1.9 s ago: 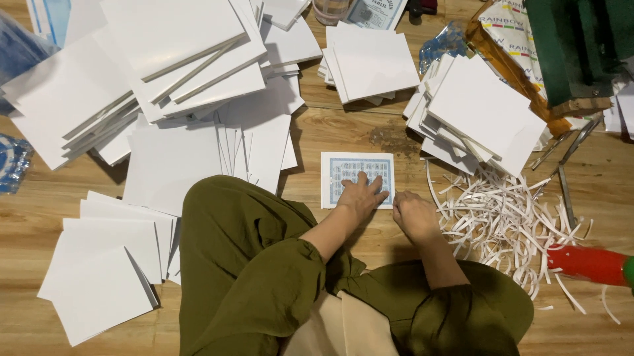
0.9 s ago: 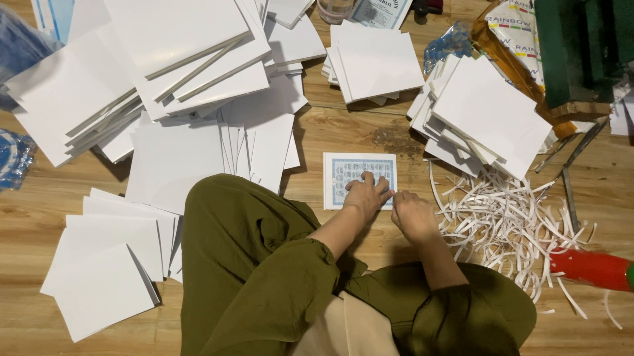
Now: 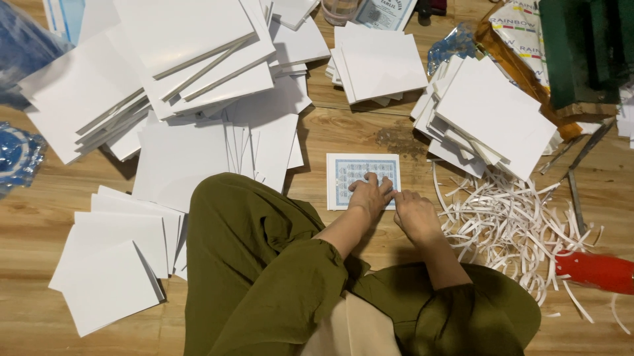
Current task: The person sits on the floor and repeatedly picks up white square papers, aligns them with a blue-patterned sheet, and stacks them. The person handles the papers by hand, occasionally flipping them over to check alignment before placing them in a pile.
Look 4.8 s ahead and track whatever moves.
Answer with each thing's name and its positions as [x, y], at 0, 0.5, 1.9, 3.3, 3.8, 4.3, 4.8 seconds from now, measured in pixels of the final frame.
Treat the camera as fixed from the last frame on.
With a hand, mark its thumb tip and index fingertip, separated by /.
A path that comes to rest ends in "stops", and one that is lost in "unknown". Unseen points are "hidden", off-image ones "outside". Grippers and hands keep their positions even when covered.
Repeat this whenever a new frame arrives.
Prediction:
thin white tape backing strip: hidden hidden hidden [370, 211] [370, 211] [368, 211] [410, 206]
left hand: [373, 207]/[391, 188] [374, 209]/[392, 190] [368, 205]/[390, 192] [339, 198]/[349, 167] [339, 198]/[345, 161] stops
right hand: [399, 210]/[401, 200] [398, 211]/[403, 208] [394, 214]/[399, 208] [382, 202]/[382, 197] [339, 213]/[344, 213] [344, 216]/[348, 214] [418, 196]/[419, 197]

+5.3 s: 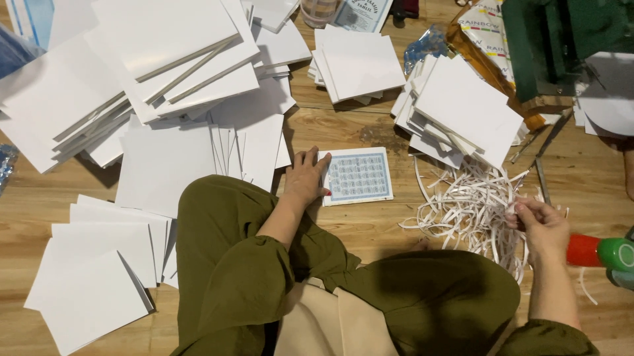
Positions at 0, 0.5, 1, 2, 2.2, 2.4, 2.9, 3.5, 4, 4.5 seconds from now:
folded white paper sheet: hidden hidden hidden [330, 158] [373, 156] [369, 152] [382, 148] [395, 137] [374, 144] [364, 156]
folded white paper sheet: hidden hidden hidden [307, 134] [307, 134] [307, 134] [308, 136] [309, 116] [162, 171] [174, 180]
left hand: [325, 194]/[327, 154] [326, 193]/[324, 165] [222, 132]/[222, 126] [383, 176]/[384, 178] [395, 152]/[388, 113] [350, 161]/[338, 156] [334, 174]/[324, 130] [281, 133]/[294, 117] [100, 207]/[108, 183] [312, 172]/[288, 137]
right hand: [523, 207]/[523, 201] [411, 202]/[423, 197] [381, 201]/[389, 196] [374, 198]/[379, 182] [400, 176]/[399, 173] [403, 170]/[403, 167] [419, 173]/[420, 168] [427, 171]/[427, 164] [406, 178]/[406, 172] [400, 182]/[399, 176]

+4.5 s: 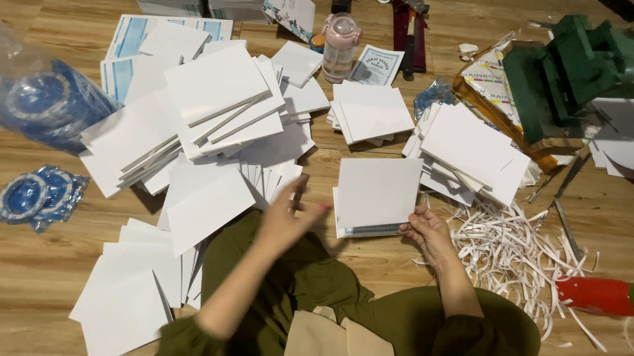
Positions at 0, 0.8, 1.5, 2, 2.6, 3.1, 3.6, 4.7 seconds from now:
folded white paper sheet: [378, 192] [391, 179] [371, 202] [368, 207] stops
left hand: [326, 205]/[306, 175] [348, 192]/[344, 179] [340, 218]/[335, 216] [338, 222]/[335, 220] stops
right hand: [414, 216]/[413, 211] [416, 199]/[414, 196] [407, 217]/[411, 216] [404, 225]/[405, 224] stops

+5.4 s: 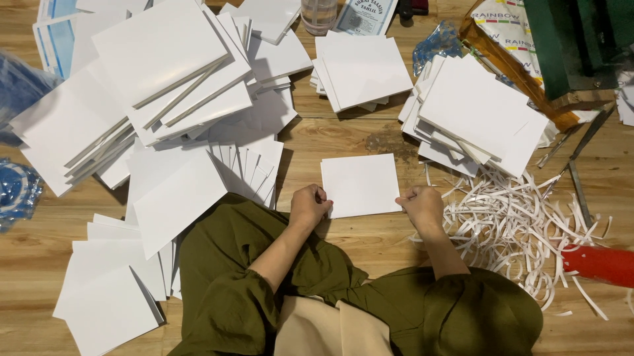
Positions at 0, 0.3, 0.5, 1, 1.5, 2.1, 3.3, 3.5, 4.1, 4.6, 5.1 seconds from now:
blue-patterned booklet: hidden hidden hidden hidden hidden hidden [359, 197] [360, 198] [361, 193] [222, 56] [216, 148]
folded white paper sheet: [362, 185] [361, 185] [361, 185] [360, 185] [360, 186] [359, 185] [364, 194] [362, 196] [367, 191] [224, 52] [216, 144]
left hand: [327, 203]/[324, 201] [327, 204]/[323, 201] [327, 203]/[322, 202] [324, 201]/[320, 199] [349, 212]/[344, 201] [349, 209]/[342, 195] [334, 207]/[327, 202] [335, 203]/[314, 192] [340, 198]/[320, 185] [174, 67]/[145, 42] [246, 201]/[177, 142]
right hand: [399, 204]/[402, 203] [400, 204]/[402, 203] [398, 204]/[402, 203] [398, 207]/[400, 206] [389, 211]/[400, 200] [363, 216]/[370, 209] [394, 216]/[404, 212] [397, 216]/[408, 206] [394, 202]/[401, 203] [410, 189]/[410, 190] [401, 191]/[402, 190]

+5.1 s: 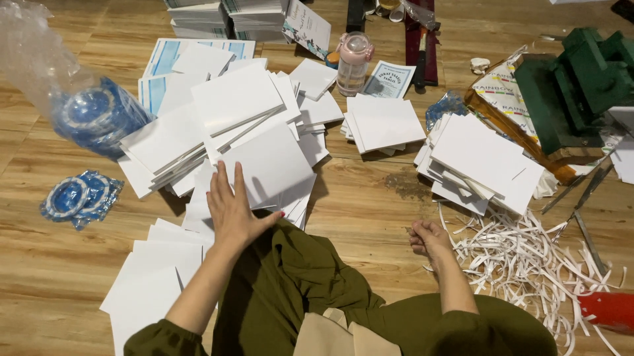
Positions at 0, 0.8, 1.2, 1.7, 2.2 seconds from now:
blue-patterned booklet: [266, 168] [354, 188] [353, 186] [305, 107] [228, 108]
folded white paper sheet: [266, 165] [354, 187] [353, 185] [306, 105] [229, 105]
left hand: [283, 213]/[237, 162] [339, 221]/[344, 183] [345, 203]/[359, 189] [280, 105]/[280, 95] [223, 148]/[223, 136]
right hand: [414, 224]/[415, 224] [391, 243]/[394, 239] [383, 248]/[386, 244] stops

